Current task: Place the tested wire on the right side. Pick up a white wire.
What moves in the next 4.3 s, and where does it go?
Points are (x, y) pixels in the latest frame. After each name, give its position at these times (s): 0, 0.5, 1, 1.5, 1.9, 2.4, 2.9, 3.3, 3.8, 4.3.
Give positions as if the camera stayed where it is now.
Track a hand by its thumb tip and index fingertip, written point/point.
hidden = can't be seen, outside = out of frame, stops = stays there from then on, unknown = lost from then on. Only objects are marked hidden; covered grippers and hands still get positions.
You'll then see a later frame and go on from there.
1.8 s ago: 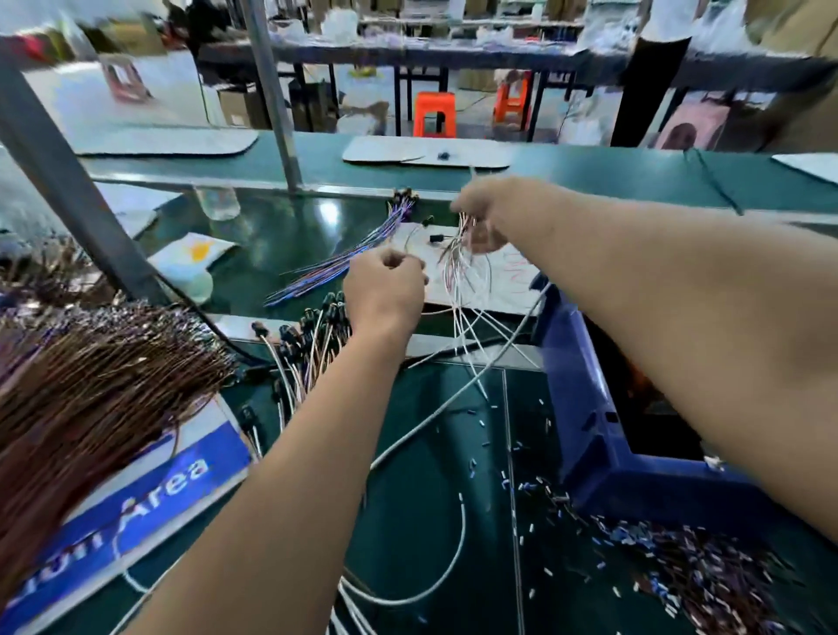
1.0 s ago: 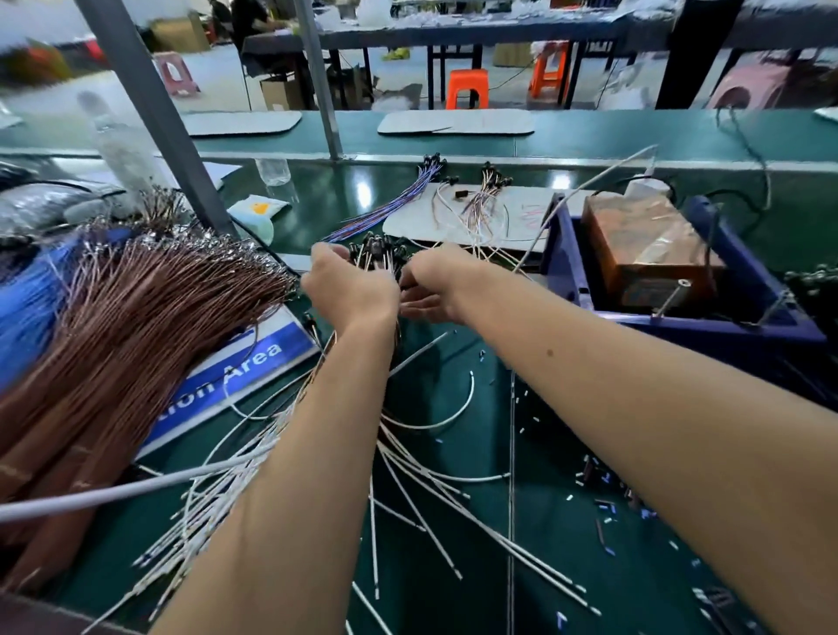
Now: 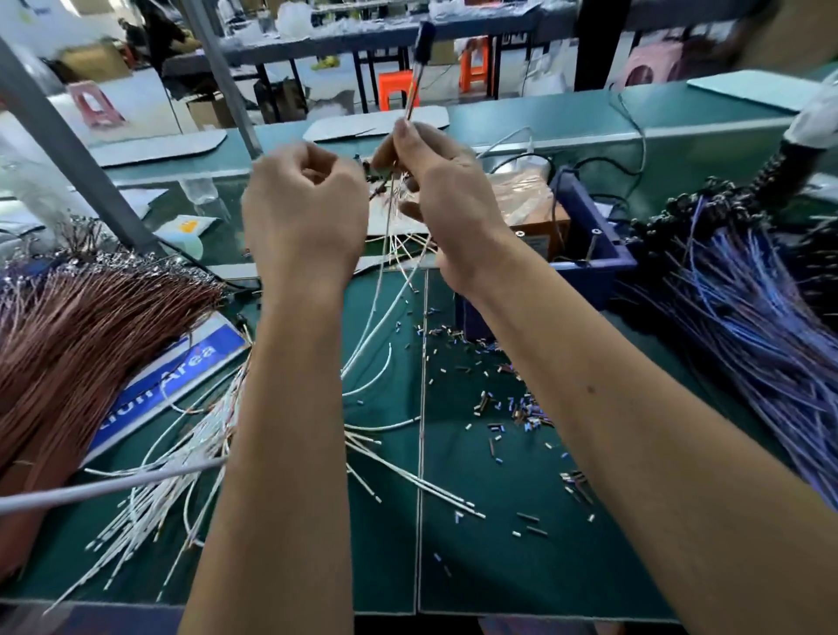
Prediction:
white and brown wire with black bulb socket: (394, 190) (454, 214) (522, 238) (574, 317) (551, 301) (553, 314) (535, 299) (559, 319) (528, 382) (531, 459)
left hand: (343, 161)/(360, 170) (464, 109)/(478, 120) (463, 149)/(492, 171) (542, 340)/(538, 325) (528, 317)/(532, 327) (540, 322)/(534, 335) (527, 312)/(532, 321) (548, 334)/(545, 348) (488, 290)/(507, 298) (522, 301)/(546, 316)
right hand: (403, 137)/(382, 174) (455, 150)/(441, 186) (569, 226)/(571, 219) (551, 319)/(557, 300) (610, 273)/(586, 322) (565, 302)/(567, 318) (621, 271)/(618, 297) (673, 253)/(642, 276) (685, 245)/(656, 312) (563, 303)/(557, 376)

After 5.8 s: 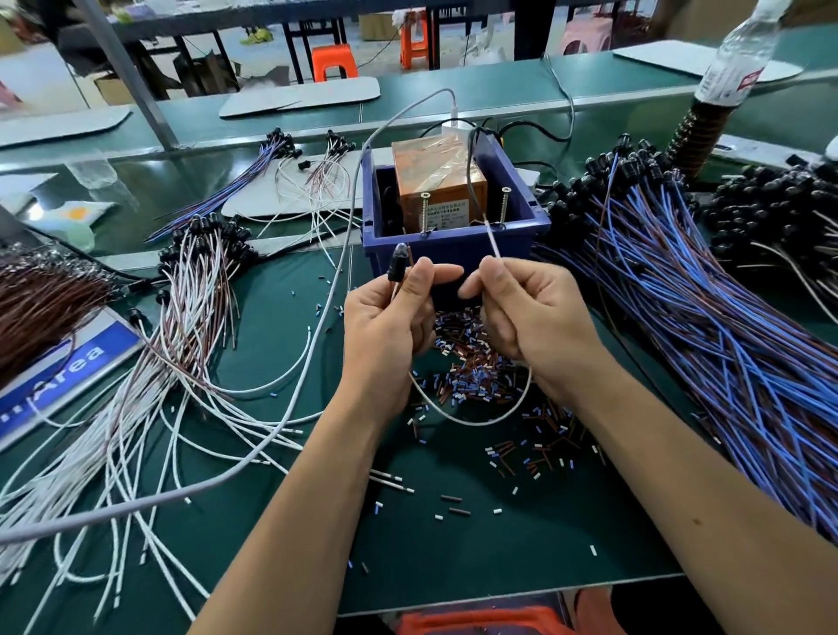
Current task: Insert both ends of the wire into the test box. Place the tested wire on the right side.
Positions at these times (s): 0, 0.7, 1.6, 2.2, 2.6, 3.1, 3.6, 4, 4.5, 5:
white and brown wire with black bulb socket: (452, 419) (448, 384) (450, 386) (452, 370) (451, 369) (582, 343) outside outside outside hidden
left hand: (427, 262)/(458, 274) (382, 253)/(384, 252) (393, 249)/(405, 250) (397, 252)/(411, 246) (398, 250)/(410, 265) (541, 144)/(575, 144) outside outside outside (419, 320)/(424, 339)
right hand: (488, 258)/(468, 299) (523, 243)/(516, 291) (518, 245)/(509, 296) (537, 233)/(528, 257) (535, 229)/(523, 248) (714, 199)/(686, 228) outside outside outside (473, 358)/(466, 358)

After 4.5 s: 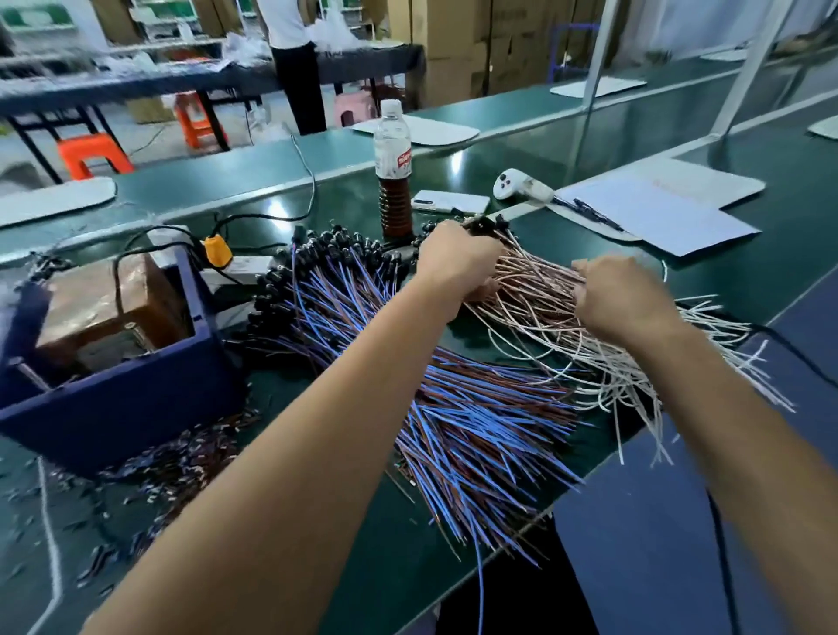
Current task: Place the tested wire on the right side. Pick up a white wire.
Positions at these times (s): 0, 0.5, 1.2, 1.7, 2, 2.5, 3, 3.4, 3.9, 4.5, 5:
white and brown wire with black bulb socket: hidden hidden hidden hidden hidden outside outside outside (52, 456) (113, 446) (114, 448)
left hand: (484, 255)/(486, 263) (73, 492)/(85, 513) outside outside outside outside outside outside (0, 475)/outside (106, 452)/(101, 458) (107, 460)/(103, 470)
right hand: (585, 282)/(575, 271) (142, 515)/(143, 514) outside outside outside outside outside outside (85, 426)/(106, 418) (113, 432)/(126, 425) (114, 435)/(120, 430)

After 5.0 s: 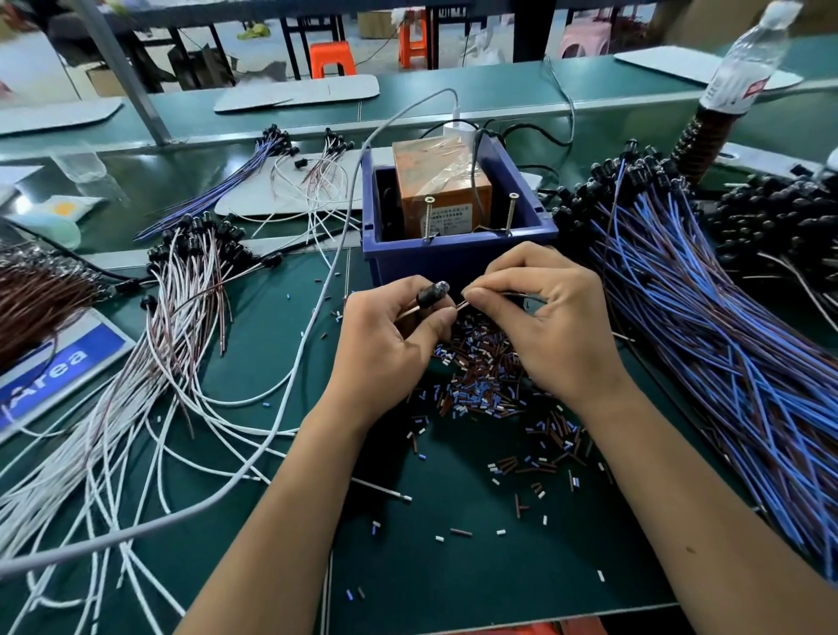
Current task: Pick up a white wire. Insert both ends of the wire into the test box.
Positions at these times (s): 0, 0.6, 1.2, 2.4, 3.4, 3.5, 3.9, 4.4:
white and brown wire with black bulb socket: (461, 305) (440, 276) (428, 417) (434, 440) (455, 387) (457, 388) (454, 391) (499, 395)
left hand: (447, 313)/(446, 320) (421, 294)/(422, 301) (419, 278)/(424, 284) (439, 281)/(448, 284) (406, 244)/(418, 256) (412, 249)/(424, 257) (407, 246)/(420, 252) (446, 227)/(464, 231)
right hand: (470, 293)/(470, 291) (448, 299)/(450, 338) (509, 275)/(523, 345) (458, 297)/(448, 325) (546, 266)/(531, 257) (546, 266)/(530, 257) (545, 267)/(532, 259) (577, 254)/(560, 243)

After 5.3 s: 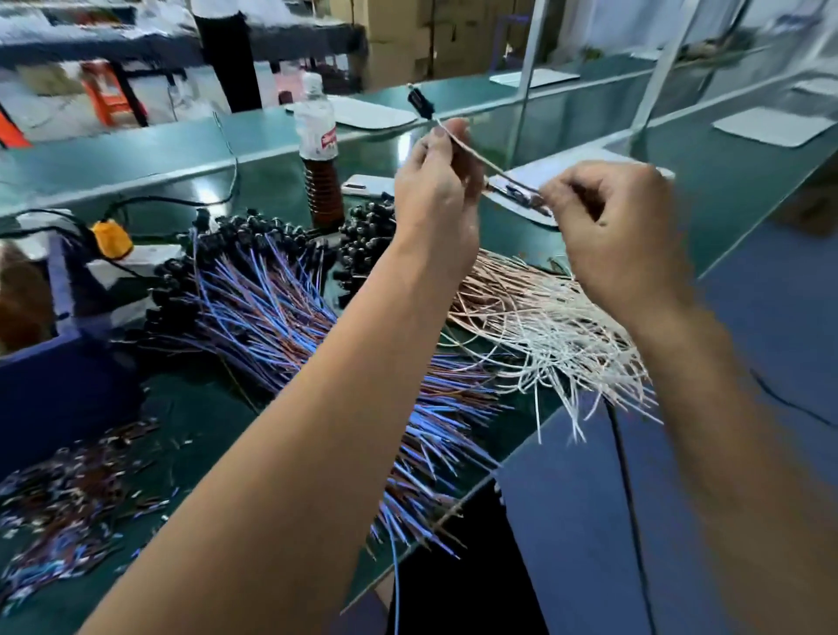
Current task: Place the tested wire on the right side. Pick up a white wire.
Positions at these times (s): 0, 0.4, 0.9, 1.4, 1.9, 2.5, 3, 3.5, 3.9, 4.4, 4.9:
white and brown wire with black bulb socket: (521, 185) (478, 279) hidden hidden hidden hidden hidden hidden hidden hidden hidden
white and brown wire with black bulb socket: hidden hidden hidden hidden hidden outside outside outside (24, 484) outside outside
left hand: (444, 143)/(464, 136) (451, 241)/(453, 252) (308, 268)/(320, 270) outside outside outside unknown
right hand: (546, 178)/(540, 206) (459, 293)/(492, 254) (319, 261)/(330, 259) outside outside outside outside outside outside/(8, 469) (35, 396)/(56, 392) outside/(48, 467)

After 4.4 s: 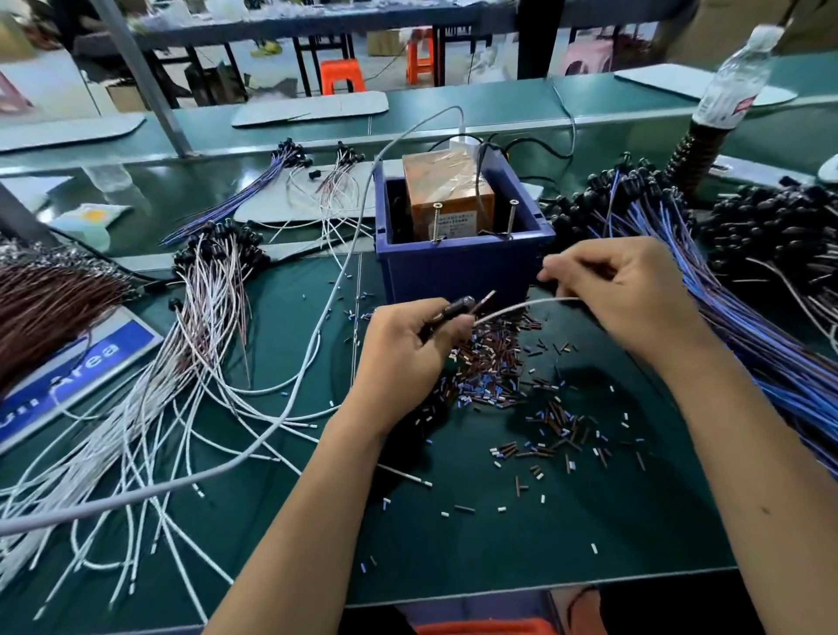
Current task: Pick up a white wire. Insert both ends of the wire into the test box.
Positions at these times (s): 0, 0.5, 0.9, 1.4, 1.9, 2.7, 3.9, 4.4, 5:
white and brown wire with black bulb socket: (487, 317) (458, 281) (471, 322) (453, 372) (476, 413) (460, 373) (464, 358) (459, 360) (463, 347)
left hand: (466, 313)/(458, 340) (436, 281)/(444, 304) (450, 292)/(453, 314) (455, 284)/(477, 308) (457, 285)/(470, 310) (422, 256)/(444, 275) (416, 254)/(423, 243) (416, 252)/(421, 249) (426, 256)/(428, 245)
right hand: (538, 268)/(534, 271) (577, 278)/(568, 320) (631, 251)/(583, 266) (453, 324)/(469, 370) (494, 245)/(489, 271) (509, 282)/(495, 283) (550, 258)/(536, 250) (548, 268)/(534, 258) (533, 228)/(525, 229)

